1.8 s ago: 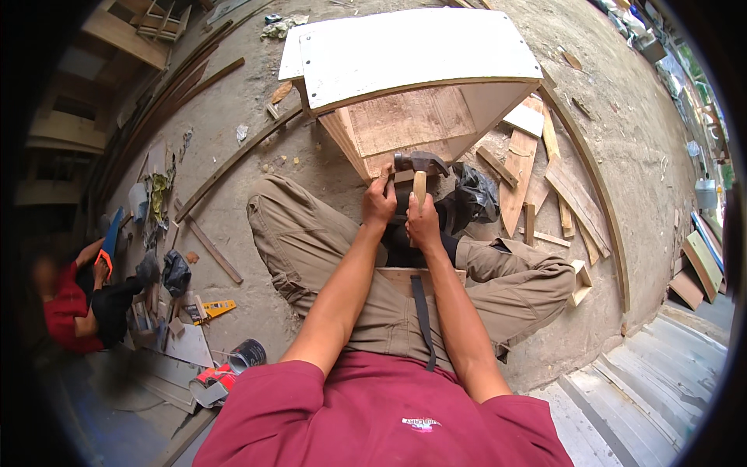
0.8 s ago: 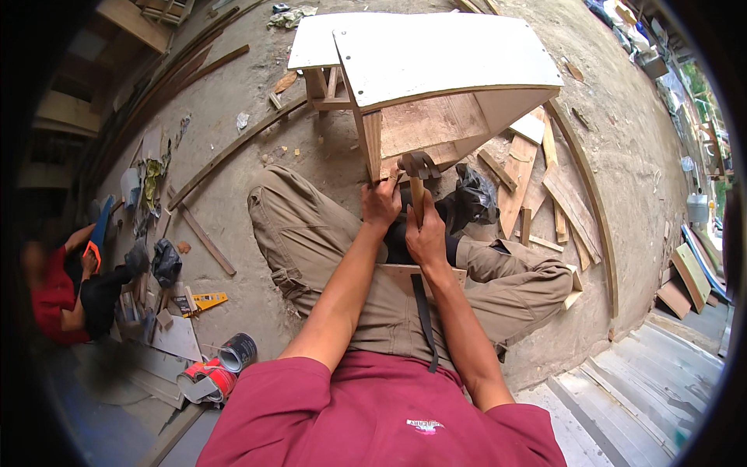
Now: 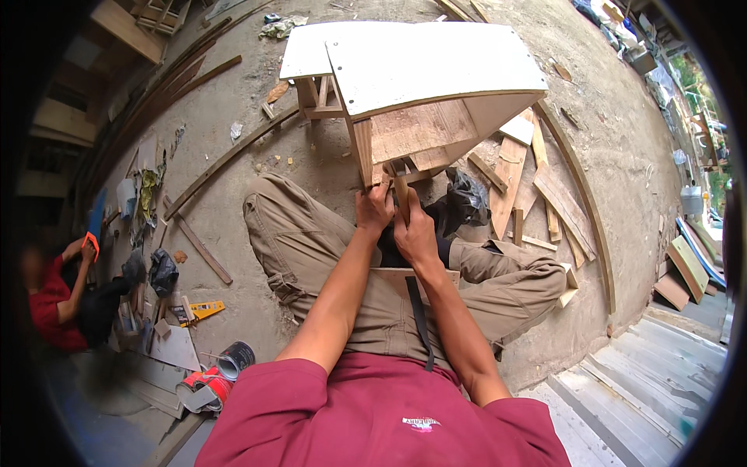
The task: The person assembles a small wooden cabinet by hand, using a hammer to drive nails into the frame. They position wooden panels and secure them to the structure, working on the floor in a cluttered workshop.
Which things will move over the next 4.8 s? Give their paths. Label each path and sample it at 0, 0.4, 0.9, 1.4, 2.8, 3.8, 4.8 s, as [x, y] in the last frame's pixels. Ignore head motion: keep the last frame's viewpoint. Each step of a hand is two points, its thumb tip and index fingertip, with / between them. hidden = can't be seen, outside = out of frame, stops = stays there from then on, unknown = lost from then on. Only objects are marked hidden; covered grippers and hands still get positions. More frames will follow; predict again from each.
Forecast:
claw hammer with wooden handle: [400, 183] [401, 184] [408, 187] [410, 192] [416, 182] [407, 185] [405, 189]
small wooden cabinet with white top: [423, 107] [421, 102] [404, 104] [400, 105] [399, 94] stops
left hand: [388, 192]/[387, 171] [388, 191]/[387, 172] [389, 180]/[385, 168] [389, 184]/[387, 169] [399, 12]/[350, 49] [407, 24]/[371, 53] [399, 27]/[377, 32]
right hand: [400, 213]/[412, 189] [401, 213]/[412, 190] [403, 210]/[415, 200] [406, 214]/[418, 202] [413, 204]/[412, 203] [406, 208]/[408, 207] [404, 210]/[410, 204]

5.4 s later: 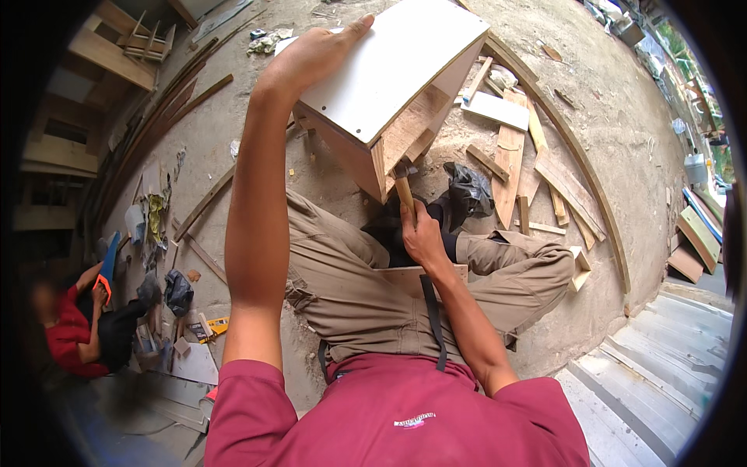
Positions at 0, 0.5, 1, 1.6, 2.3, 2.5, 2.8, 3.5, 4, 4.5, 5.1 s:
claw hammer with wooden handle: [403, 186] [401, 186] [402, 186] [410, 177] [419, 201] [416, 203] [418, 206] [422, 200] [414, 195] [439, 205] [414, 160]
small wooden cabinet with white top: [385, 99] [386, 98] [395, 103] [394, 101] [397, 101] [408, 101] [427, 112] [425, 110] [421, 102] [390, 94] [400, 103]
left hand: [374, 34]/[345, 55] [379, 25]/[348, 54] [376, 27]/[339, 58] [364, 19]/[328, 51] [374, 32]/[359, 59] [393, 41]/[381, 68] [430, 55]/[405, 83] [423, 48]/[398, 70] [406, 44]/[377, 58] [369, 21]/[350, 38] [387, 31]/[373, 39]
right hand: [405, 208]/[407, 205] [403, 203]/[409, 201] [407, 204]/[412, 203] [417, 198]/[422, 203] [415, 222]/[420, 225] [413, 226]/[419, 225] [415, 226]/[420, 227] [420, 218]/[424, 223] [411, 222]/[418, 225] [431, 221]/[434, 231] [423, 175]/[416, 166]

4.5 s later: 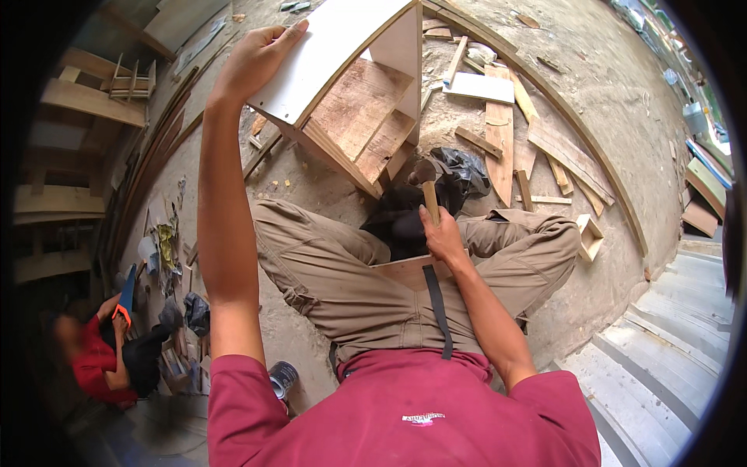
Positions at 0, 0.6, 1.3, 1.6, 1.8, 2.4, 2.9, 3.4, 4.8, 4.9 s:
claw hammer with wooden handle: [428, 190] [394, 150] [388, 156] [389, 153] [391, 162] [403, 183] [400, 179] [397, 182] [426, 188] [422, 187]
small wooden cabinet with white top: [348, 91] [359, 98] [357, 99] [356, 96] [357, 100] [353, 92] [353, 94] [352, 92] [334, 101] [338, 100]
left hand: [307, 28]/[299, 47] [326, 33]/[321, 42] [327, 33]/[317, 43] [325, 35]/[317, 49] [325, 35]/[315, 50] [314, 27]/[310, 47] [314, 25]/[303, 55] [314, 24]/[303, 55] [230, 26]/[238, 4] [267, 37]/[255, 21]
right hand: [422, 207]/[429, 217] [404, 163]/[398, 155] [400, 165]/[398, 163] [400, 162]/[397, 158] [402, 169]/[400, 164] [405, 207]/[413, 198] [400, 206]/[408, 195] [402, 210]/[411, 202] [415, 203]/[425, 212] [413, 202]/[421, 213]

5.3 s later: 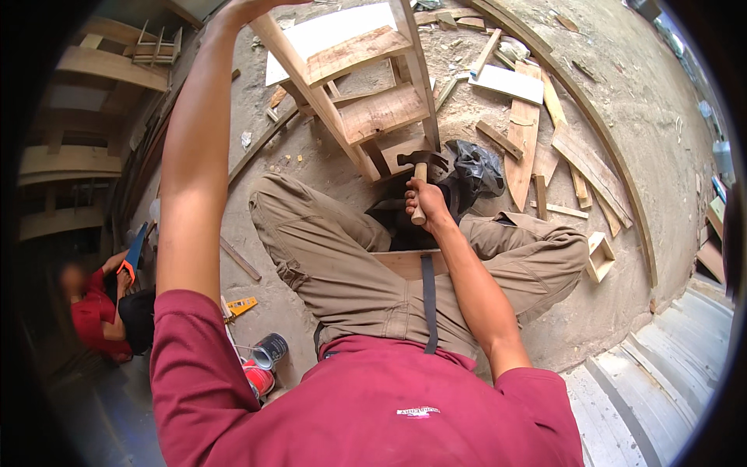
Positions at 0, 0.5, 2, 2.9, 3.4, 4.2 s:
claw hammer with wooden handle: [420, 173] [415, 146] [366, 122] [364, 116] [366, 115] [369, 121]
left hand: [308, 4]/outside outside outside outside outside outside
right hand: [411, 180]/[408, 185] [407, 150]/[405, 153] [368, 154]/[379, 144] [372, 150]/[383, 143] [376, 149]/[388, 142] [380, 150]/[392, 145]

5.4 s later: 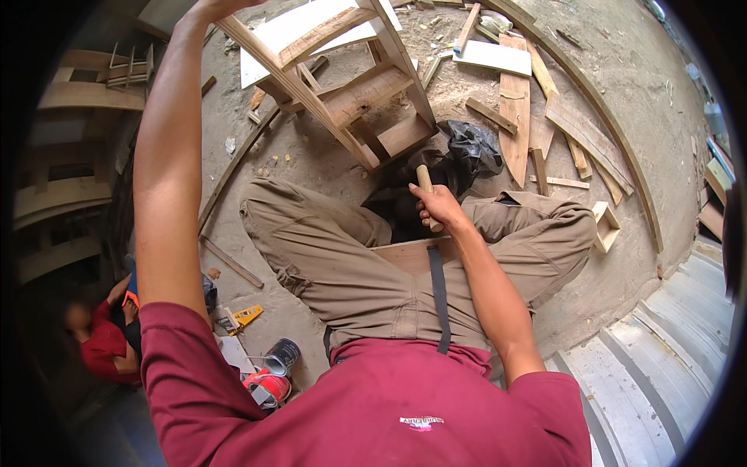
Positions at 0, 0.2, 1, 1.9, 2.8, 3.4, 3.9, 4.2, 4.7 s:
claw hammer with wooden handle: [423, 175] [424, 169] [382, 108] [364, 99] [362, 99] [378, 116] [366, 161] [386, 135] [377, 130]
small wooden cabinet with white top: [344, 70] [340, 72] [344, 67] [339, 65] [346, 65] [334, 64] [334, 59] stops
left hand: outside outside [280, 8]/outside outside outside outside outside outside outside
right hand: [411, 186]/[420, 201] [411, 181]/[421, 197] [410, 131]/[409, 118] [357, 96]/[376, 99] [372, 106]/[365, 99] [392, 140]/[401, 133] [388, 185]/[384, 159] [399, 168]/[398, 143] [385, 159]/[393, 138]

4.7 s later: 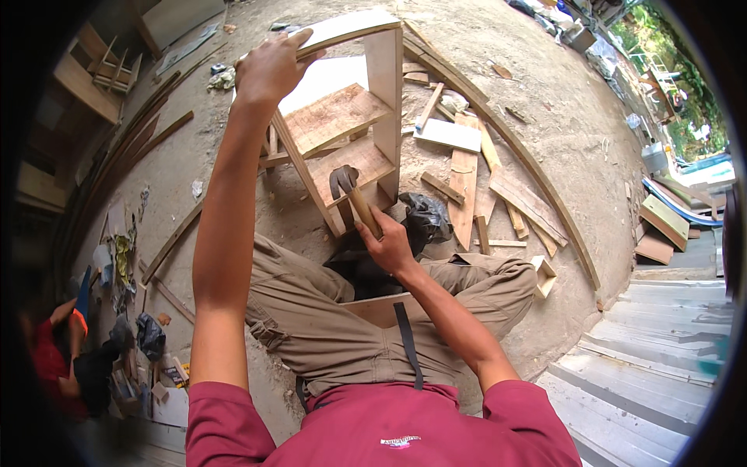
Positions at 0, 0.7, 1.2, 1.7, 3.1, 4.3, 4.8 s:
claw hammer with wooden handle: [356, 198] [332, 166] [334, 172] [351, 193] [347, 236] [337, 255] [422, 239]
small wooden cabinet with white top: [338, 126] [352, 125] [350, 124] [349, 126] [367, 149] [370, 145] [334, 142]
left hand: [320, 54]/[308, 32] [351, 59]/[339, 32] [348, 54]/[333, 34] [355, 61]/[321, 37] [407, 115]/[334, 54] [417, 95]/[348, 39] [348, 46]/[336, 25]
right hand: [361, 225]/[369, 207] [342, 172]/[344, 176] [349, 175]/[346, 175] [364, 193]/[366, 203] [352, 238]/[354, 242] [318, 268]/[321, 268] [409, 264]/[416, 254]

